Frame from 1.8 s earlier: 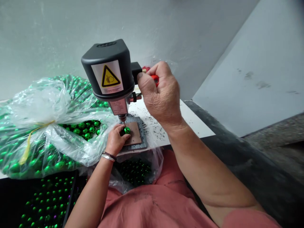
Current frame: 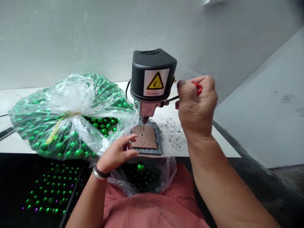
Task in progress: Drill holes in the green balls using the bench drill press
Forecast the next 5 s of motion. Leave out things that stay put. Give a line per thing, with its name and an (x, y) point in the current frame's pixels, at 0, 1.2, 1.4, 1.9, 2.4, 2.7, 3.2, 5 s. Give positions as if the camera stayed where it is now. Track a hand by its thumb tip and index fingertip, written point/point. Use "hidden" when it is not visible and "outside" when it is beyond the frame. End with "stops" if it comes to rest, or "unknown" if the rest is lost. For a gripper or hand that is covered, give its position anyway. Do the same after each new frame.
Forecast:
shiny green ball: hidden hidden (109, 122) (135, 136) (137, 131) (140, 131) (143, 132) hidden
shiny green ball: hidden hidden (114, 122) (132, 147) hidden hidden hidden (133, 139)
left hand: (134, 150)/(135, 135) (117, 127)/(117, 121) (113, 127)/(112, 118) (134, 136)/(136, 135) (141, 134)/(138, 129) (144, 134)/(142, 129) (144, 136)/(142, 128) (136, 144)/(136, 136)

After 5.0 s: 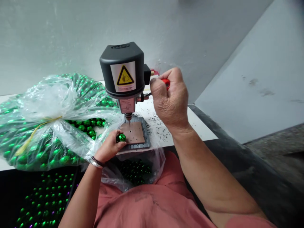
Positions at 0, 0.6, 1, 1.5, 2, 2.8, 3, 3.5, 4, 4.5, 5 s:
drill press lever with red knob: (165, 84) (165, 76) (163, 63) (163, 64) (165, 102) (161, 118) (161, 119) (164, 84) (164, 87) (164, 89) (165, 91)
shiny green ball: (122, 137) (127, 130) (128, 130) (130, 129) (130, 130) (130, 130) (130, 130) (129, 161) hidden hidden hidden
left hand: (125, 142)/(124, 134) (129, 133)/(128, 129) (129, 132)/(129, 129) (131, 132)/(130, 126) (132, 132)/(132, 128) (132, 133)/(132, 128) (132, 133)/(131, 127) (122, 146)/(123, 131) (110, 137)/(110, 128) (107, 130)/(109, 125) (121, 140)/(122, 129)
right hand: (154, 78)/(158, 85) (150, 70)/(161, 79) (153, 57)/(162, 67) (151, 57)/(161, 68) (155, 98)/(160, 102) (153, 114)/(154, 114) (153, 112)/(155, 112) (153, 78)/(158, 85) (153, 80)/(158, 86) (153, 83)/(158, 87) (154, 83)/(158, 89)

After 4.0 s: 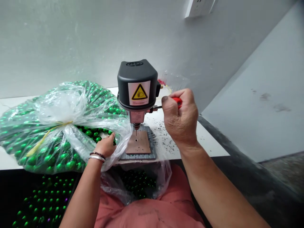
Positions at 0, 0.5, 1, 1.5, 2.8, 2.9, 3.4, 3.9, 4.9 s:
drill press lever with red knob: (176, 103) (177, 105) (177, 106) (177, 101) (178, 110) (178, 111) (177, 99) (178, 97) (178, 97)
shiny green ball: hidden hidden (132, 147) (137, 138) (136, 138) (138, 139) (212, 182) hidden hidden
shiny green ball: hidden hidden (123, 161) hidden hidden hidden (131, 166) (132, 152) (129, 141)
left hand: (115, 144)/(115, 134) (113, 137)/(115, 132) (129, 150)/(130, 138) (135, 141)/(133, 134) (137, 141)/(135, 142) (136, 141)/(135, 143) (130, 145)/(136, 155) (136, 154)/(131, 145) (129, 140)/(129, 135)
right hand: (166, 96)/(170, 101) (166, 99)/(170, 102) (167, 99)/(170, 104) (167, 93)/(170, 100) (168, 103)/(171, 109) (167, 103)/(170, 109) (163, 93)/(172, 100) (167, 91)/(168, 98) (163, 90)/(170, 97)

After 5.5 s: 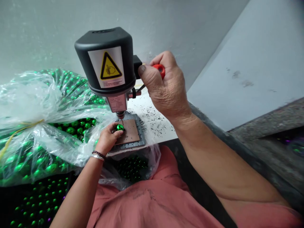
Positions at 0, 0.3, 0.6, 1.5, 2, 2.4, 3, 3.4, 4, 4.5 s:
drill press lever with red knob: (159, 72) (159, 70) (159, 70) (156, 113) (154, 119) (158, 72) (159, 75) (159, 78) (158, 79) (159, 81)
shiny green ball: (120, 128) (122, 128) (125, 128) (125, 128) (125, 129) (123, 139) hidden hidden hidden hidden
shiny green ball: hidden hidden hidden hidden hidden hidden hidden hidden (121, 142) (116, 132)
left hand: (123, 131)/(122, 126) (124, 131)/(122, 123) (127, 131)/(124, 123) (127, 131)/(125, 124) (127, 132)/(126, 124) (124, 145)/(125, 133) (95, 126)/(95, 122) (93, 124)/(93, 120) (118, 141)/(121, 134) (117, 134)/(115, 125)
right hand: (139, 63)/(151, 74) (139, 63)/(152, 74) (139, 65)/(152, 75) (146, 109)/(149, 108) (145, 115)/(149, 112) (143, 65)/(150, 72) (142, 68)/(150, 76) (142, 69)/(150, 77) (142, 71)/(150, 78) (143, 72)/(151, 80)

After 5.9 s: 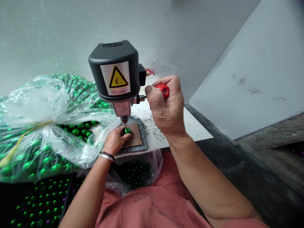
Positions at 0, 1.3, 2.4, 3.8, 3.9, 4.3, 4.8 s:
drill press lever with red knob: (162, 92) (162, 93) (162, 89) (156, 62) stops
left hand: (130, 134)/(128, 128) (128, 135)/(126, 131) (123, 136)/(124, 133) (125, 133)/(125, 130) stops
right hand: (148, 85)/(155, 90) (150, 90)/(153, 96) (149, 81)/(153, 88) (147, 53)/(154, 67) stops

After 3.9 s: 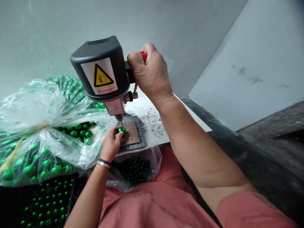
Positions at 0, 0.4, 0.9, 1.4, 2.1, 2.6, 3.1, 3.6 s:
drill press lever with red knob: (143, 58) (144, 59) (145, 59) (144, 60) (151, 112) (150, 117) (151, 98) (147, 69)
shiny green ball: (122, 130) (121, 129) (122, 130) (124, 130) (124, 130) (125, 131) (125, 132) (128, 168)
left hand: (122, 132)/(121, 129) (121, 129)/(120, 129) (122, 130)/(121, 129) (125, 132)/(123, 127) (125, 132)/(122, 127) (125, 133)/(122, 127) (125, 133)/(123, 128) (129, 177)/(135, 159)
right hand: (132, 48)/(142, 63) (133, 48)/(143, 63) (133, 48)/(143, 64) (133, 50)/(143, 64) (141, 107)/(146, 109) (141, 112)/(145, 110) (138, 94)/(143, 95) (131, 66)/(139, 74)

